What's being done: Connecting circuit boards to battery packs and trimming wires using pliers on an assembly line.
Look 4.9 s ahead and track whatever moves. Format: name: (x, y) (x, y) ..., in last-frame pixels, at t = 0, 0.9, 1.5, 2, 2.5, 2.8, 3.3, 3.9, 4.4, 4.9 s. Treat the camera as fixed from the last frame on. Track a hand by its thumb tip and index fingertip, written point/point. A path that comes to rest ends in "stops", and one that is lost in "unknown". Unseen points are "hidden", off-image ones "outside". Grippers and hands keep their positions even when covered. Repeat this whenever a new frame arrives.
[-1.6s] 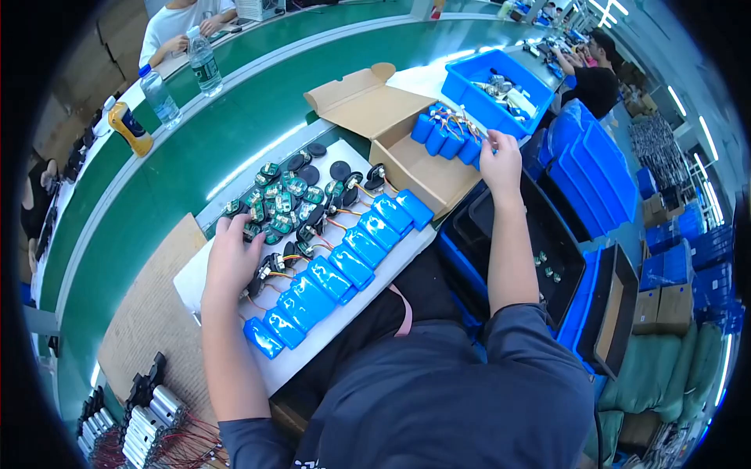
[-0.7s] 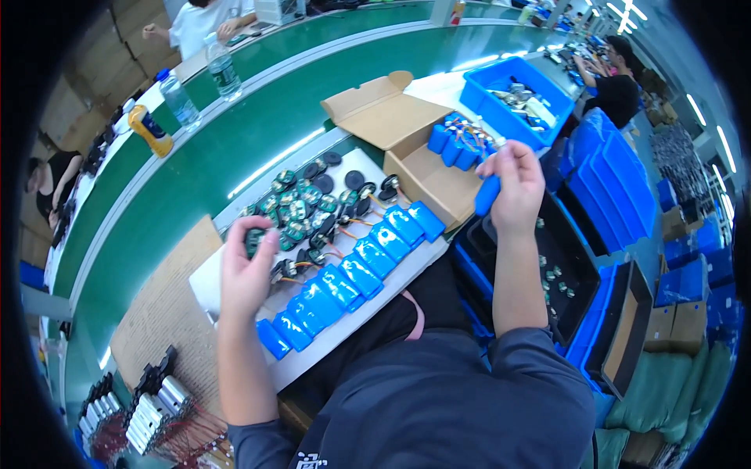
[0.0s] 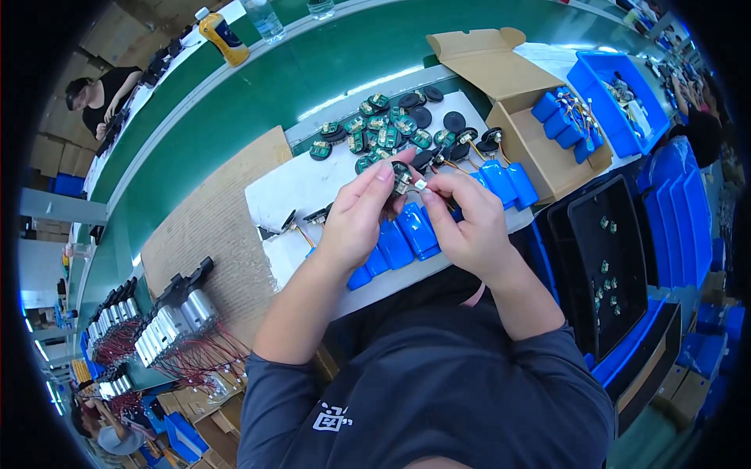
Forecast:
blue battery pack: (438, 230) (415, 236) (355, 240) (369, 248) stops
round circuit board with black cap: (401, 176) (413, 186) (332, 190) (327, 194) stops
blue battery pack: hidden hidden hidden hidden (579, 148) (614, 149) (430, 226) (436, 231) (441, 235) (431, 239)
round circuit board with black cap: hidden hidden hidden (318, 149) (316, 160) (323, 145) (388, 180) (396, 188) (404, 186) (408, 185)
left hand: (390, 167)/(412, 150) (407, 191)/(413, 160) (327, 190)/(333, 191) (330, 166)/(321, 143) (323, 161)/(313, 146) (329, 146)/(318, 137) (394, 187)/(389, 167) (393, 197)/(399, 171) (400, 201)/(405, 172) (399, 199)/(402, 161)
right hand: (428, 195)/(432, 187) (413, 205)/(415, 206) (359, 249)/(342, 235) (563, 120)/(567, 114) (588, 134)/(590, 135) (636, 141)/(626, 135) (415, 191)/(411, 188) (413, 205)/(411, 195) (421, 206)/(416, 213) (421, 192)/(413, 201)

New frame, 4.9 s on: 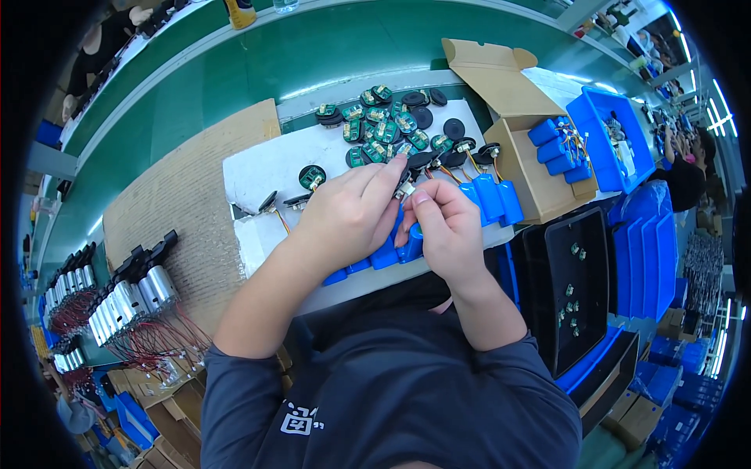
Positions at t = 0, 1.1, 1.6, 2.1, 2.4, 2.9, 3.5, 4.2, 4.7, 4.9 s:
blue battery pack: (411, 243) (344, 253) (312, 256) (317, 248) (336, 244) (321, 249) (324, 267) stops
round circuit board with black cap: (402, 185) (329, 167) (286, 213) (293, 202) stops
blue battery pack: hidden hidden hidden hidden hidden (565, 165) (567, 185) (437, 197) (375, 194) (374, 202)
round circuit board with black cap: hidden hidden hidden (332, 114) (332, 114) (332, 114) (318, 114) (344, 151) (347, 157) (361, 154)
left hand: (391, 198)/(402, 159) (318, 186)/(322, 168) (289, 239)/(267, 210) (337, 277)/(318, 231) (331, 268)/(332, 234) (336, 264)/(331, 238) (324, 121)/(313, 104) (358, 162)/(356, 129) (345, 171)/(348, 122) (352, 178)/(357, 124)
right hand: (415, 194)/(405, 203) (336, 206)/(324, 204) (321, 253)/(309, 234) (373, 208)/(374, 187) (564, 134)/(567, 127) (568, 124)/(571, 128) (576, 133)/(564, 114) (418, 170)/(409, 164) (368, 160)/(363, 167) (370, 157)/(366, 182)

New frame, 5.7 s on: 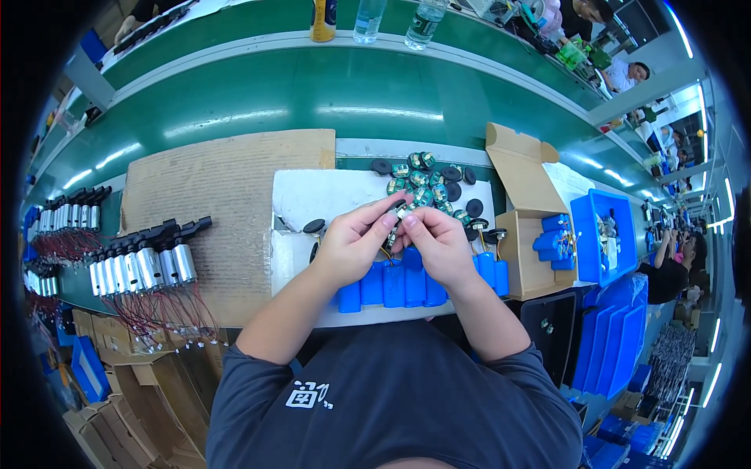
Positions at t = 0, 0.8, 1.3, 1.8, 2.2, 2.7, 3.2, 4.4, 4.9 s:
blue battery pack: (412, 258) (318, 302) (303, 285) (300, 285) (305, 289) stops
round circuit board with black cap: (400, 211) (283, 238) stops
blue battery pack: hidden hidden hidden hidden (560, 252) (542, 276) (465, 300) (454, 301) (433, 305)
round circuit board with black cap: (381, 166) (381, 166) (381, 166) (381, 166) (381, 166) (363, 144) (440, 222) (433, 255) (409, 255)
left hand: (391, 216)/(404, 192) (272, 239)/(283, 224) (306, 290)/(280, 260) (318, 305)/(307, 265) (354, 218)/(363, 191) (371, 146)/(376, 123) (427, 202)/(447, 201) (429, 260)/(432, 245) (402, 266)/(404, 248)
right hand: (407, 217)/(398, 229) (288, 261)/(289, 262) (365, 235)/(354, 217) (574, 237)/(579, 232) (572, 229)/(573, 228) (583, 256)/(573, 258) (467, 252)/(450, 255) (435, 271)/(428, 279) (411, 267)/(406, 277)

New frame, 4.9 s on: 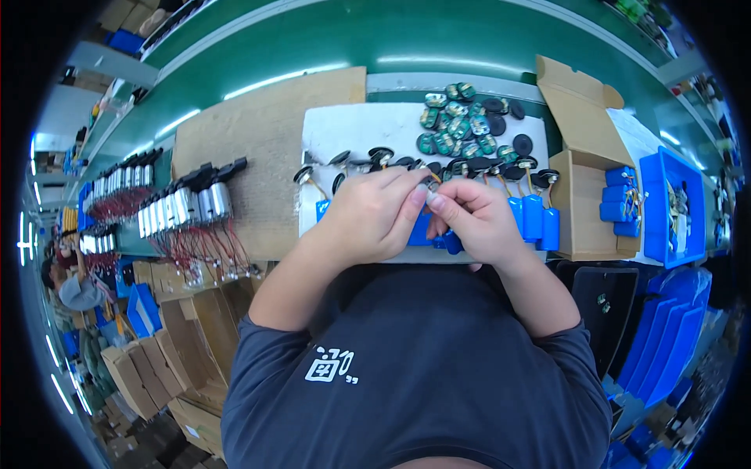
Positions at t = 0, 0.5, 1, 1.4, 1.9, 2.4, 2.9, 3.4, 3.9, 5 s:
blue battery pack: (452, 243) (371, 240) (346, 215) (355, 218) stops
round circuit board with black cap: (427, 182) (308, 172) (343, 179) stops
blue battery pack: hidden hidden hidden (626, 180) (648, 195) (517, 254) (481, 248) (474, 266) (413, 274) (310, 221)
round circuit board with black cap: hidden hidden hidden (426, 143) (438, 141) (437, 145) (450, 194) hidden hidden (290, 184)
left hand: (418, 194)/(424, 175) (294, 188)/(287, 163) (344, 235)/(331, 199) (330, 225)/(320, 200) (441, 151)/(440, 130) (451, 162)/(448, 134) (445, 203)/(464, 176) (455, 234)/(460, 192) (397, 237)/(389, 194) (300, 217)/(291, 204)
right hand: (432, 197)/(427, 209) (315, 190)/(318, 194) (366, 174)/(357, 137) (622, 177)/(630, 165) (685, 194)/(676, 184) (519, 199)/(500, 199) (460, 212)/(455, 216) (470, 223)/(467, 232) (403, 218)/(404, 228) (598, 202)/(592, 188)

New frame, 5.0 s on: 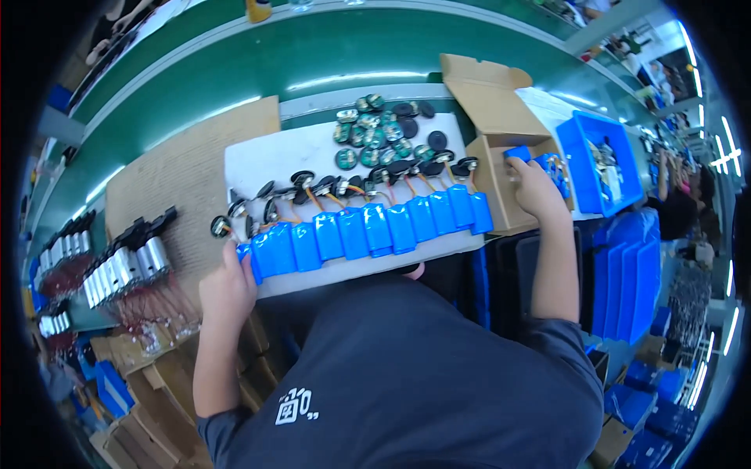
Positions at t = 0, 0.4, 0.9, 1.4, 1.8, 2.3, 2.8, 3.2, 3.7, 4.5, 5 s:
blue battery pack: (518, 155) (513, 156) (520, 181) (461, 209) (429, 248) (425, 251) (432, 271) (342, 167) (233, 268) (242, 260) (247, 256)
round circuit board with black cap: (346, 158) (346, 158) (336, 161) (369, 172) (367, 180) (385, 186) (347, 136) (321, 105) (200, 211) (207, 223) (207, 223)
left hand: (237, 261)/(226, 249) (335, 165)/(328, 150) (340, 169)/(328, 147) (390, 181)/(378, 158) (370, 195)/(370, 155) (373, 199)/(388, 159) (370, 211)/(391, 173) (316, 121)/(325, 100) (203, 216)/(198, 198) (262, 279)/(249, 246) (261, 268)/(247, 239)
right hand: (522, 176)/(513, 165) (514, 167)/(509, 161) (530, 153)/(520, 143) (457, 172)/(446, 175) (397, 186)/(398, 215) (396, 188)/(394, 215) (390, 212)/(379, 235) (339, 146)/(333, 127) (226, 252)/(209, 239) (439, 260)/(439, 259) (450, 180)/(471, 170)

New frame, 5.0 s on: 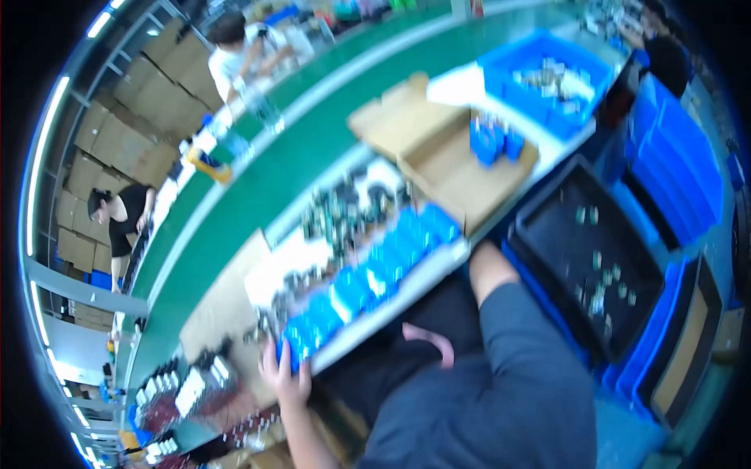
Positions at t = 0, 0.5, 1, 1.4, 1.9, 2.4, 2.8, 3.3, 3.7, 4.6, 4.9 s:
blue battery pack: (287, 353) (283, 358) (279, 356) (276, 352) (278, 368) (282, 360) (280, 356) (268, 368) (286, 421) (285, 412) hidden
round circuit board with black cap: (247, 338) (247, 338) (247, 338) (247, 338) (247, 338) (247, 338) (247, 338) (247, 340) (253, 408) (255, 399) (255, 395)
left hand: (304, 360)/(283, 341) (298, 366)/(273, 347) (292, 363)/(269, 344) (288, 363)/(267, 344) (283, 367)/(263, 352) (276, 355)/(257, 343) (283, 354)/(262, 347) (265, 360)/(244, 362) (264, 414)/(259, 395) (260, 401)/(260, 391) (260, 398)/(260, 388)
right hand: (440, 209)/(450, 188) (437, 223)/(449, 205) (443, 243)/(471, 224) (442, 245)/(470, 223) (435, 227)/(446, 206) (478, 264)/(479, 253) (322, 329)/(323, 325) (252, 343)/(244, 339) (251, 405)/(239, 404) (260, 396)/(259, 394) (262, 390)/(258, 388)

